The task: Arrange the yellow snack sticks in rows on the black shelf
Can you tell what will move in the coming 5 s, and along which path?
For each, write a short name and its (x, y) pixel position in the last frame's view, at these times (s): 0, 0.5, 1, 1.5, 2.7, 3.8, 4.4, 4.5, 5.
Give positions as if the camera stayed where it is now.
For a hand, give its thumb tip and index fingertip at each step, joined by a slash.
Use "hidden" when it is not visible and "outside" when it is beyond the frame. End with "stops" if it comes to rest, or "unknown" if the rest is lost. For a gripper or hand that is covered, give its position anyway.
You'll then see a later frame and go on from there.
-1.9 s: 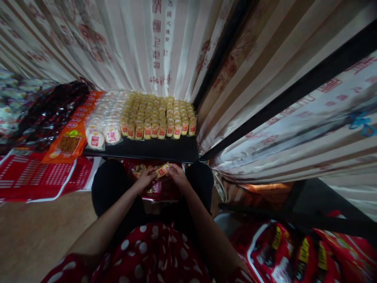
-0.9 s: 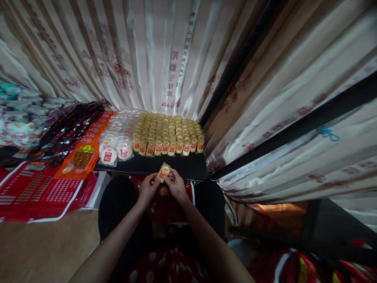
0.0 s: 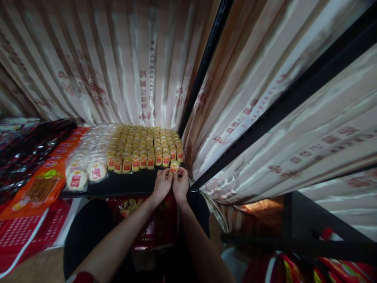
yellow snack stick with red label: (174, 167) (177, 158) (176, 156) (172, 157) stops
left hand: (170, 174)/(171, 169) (173, 171)/(176, 165) (173, 171)/(176, 164) (174, 172)/(176, 165) (155, 174)/(157, 164) stops
right hand: (176, 172)/(178, 168) (178, 164)/(179, 161) (177, 164)/(177, 162) (178, 166)/(175, 162) (168, 157)/(164, 150) (150, 144)/(147, 139) (152, 161)/(155, 149) (153, 168)/(157, 157) (153, 167)/(154, 158)

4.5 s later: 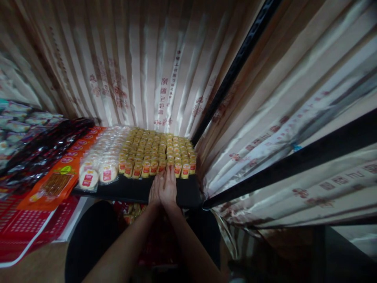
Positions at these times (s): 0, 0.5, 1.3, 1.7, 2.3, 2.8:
left hand: (165, 184)/(166, 173) (167, 183)/(165, 172) (170, 186)/(170, 176) (169, 186)/(171, 179) (170, 187)/(172, 180) (168, 186)/(171, 176)
right hand: (163, 178)/(168, 166) (163, 176)/(164, 167) (167, 166)/(171, 157) (165, 161)/(167, 154) (168, 162)/(168, 155) (166, 155)/(169, 151)

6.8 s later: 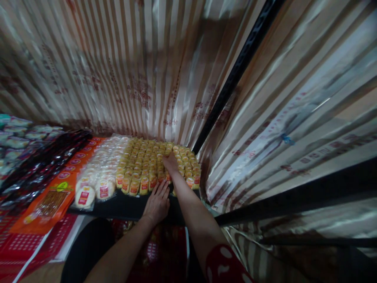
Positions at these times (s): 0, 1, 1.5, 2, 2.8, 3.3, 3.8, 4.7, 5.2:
yellow snack stick with red label: hidden (179, 186) (178, 187) (175, 184) (175, 181) (179, 182) (180, 180) (177, 175) hidden
right hand: (163, 156)/(168, 153) (163, 182)/(166, 170) (180, 193)/(182, 184) (178, 194)/(181, 185) (180, 193)/(179, 184) (182, 194)/(181, 184) (182, 188)/(185, 179) (177, 178)/(179, 172) (176, 171)/(178, 167)

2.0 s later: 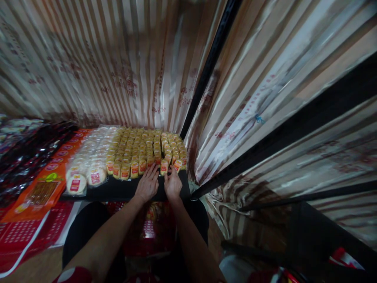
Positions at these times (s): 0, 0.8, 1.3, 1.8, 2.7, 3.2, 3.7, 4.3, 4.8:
yellow snack stick with red label: (164, 167) (165, 164) (168, 164) (168, 162) (166, 158) hidden hidden hidden (166, 162)
left hand: (157, 181)/(160, 173) (157, 182)/(162, 173) (160, 179)/(165, 169) (161, 179)/(167, 168) (160, 177)/(164, 166) (159, 178)/(164, 167) (158, 178)/(163, 167) (159, 180)/(167, 171) (157, 180)/(167, 169)
right hand: (167, 174)/(170, 166) (168, 173)/(168, 166) (170, 174)/(170, 166) (170, 169)/(173, 161) (166, 160)/(168, 155) (165, 154)/(167, 152) (166, 150)/(165, 150) (165, 146)/(167, 147) (165, 140)/(166, 143)

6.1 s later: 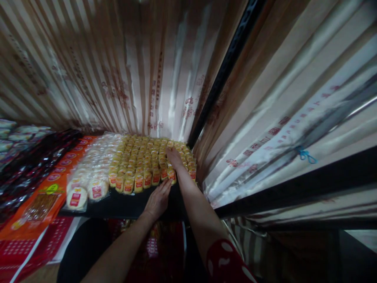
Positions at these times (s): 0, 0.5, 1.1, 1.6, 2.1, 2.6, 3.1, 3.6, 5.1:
yellow snack stick with red label: (192, 190) (192, 190) (192, 190) (192, 190) (188, 191) (184, 191) (179, 197) stops
right hand: (167, 148)/(168, 149) (176, 162)/(173, 156) (172, 185)/(171, 176) (173, 183)/(173, 174) (187, 194)/(190, 183) (185, 194)/(185, 185) (183, 195)/(182, 195) (182, 183)/(183, 175) (179, 168)/(183, 165)

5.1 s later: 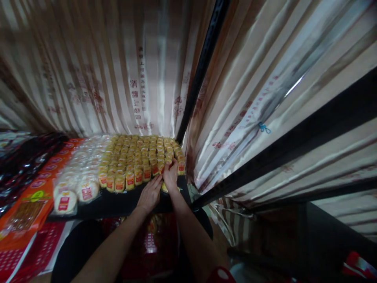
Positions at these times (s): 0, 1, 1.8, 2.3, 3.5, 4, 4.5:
right hand: (169, 162)/(173, 159) (169, 153)/(172, 152) (168, 145)/(169, 146) (167, 143)/(170, 143) (168, 175)/(168, 167) (182, 167)/(186, 160) (179, 163)/(181, 157)

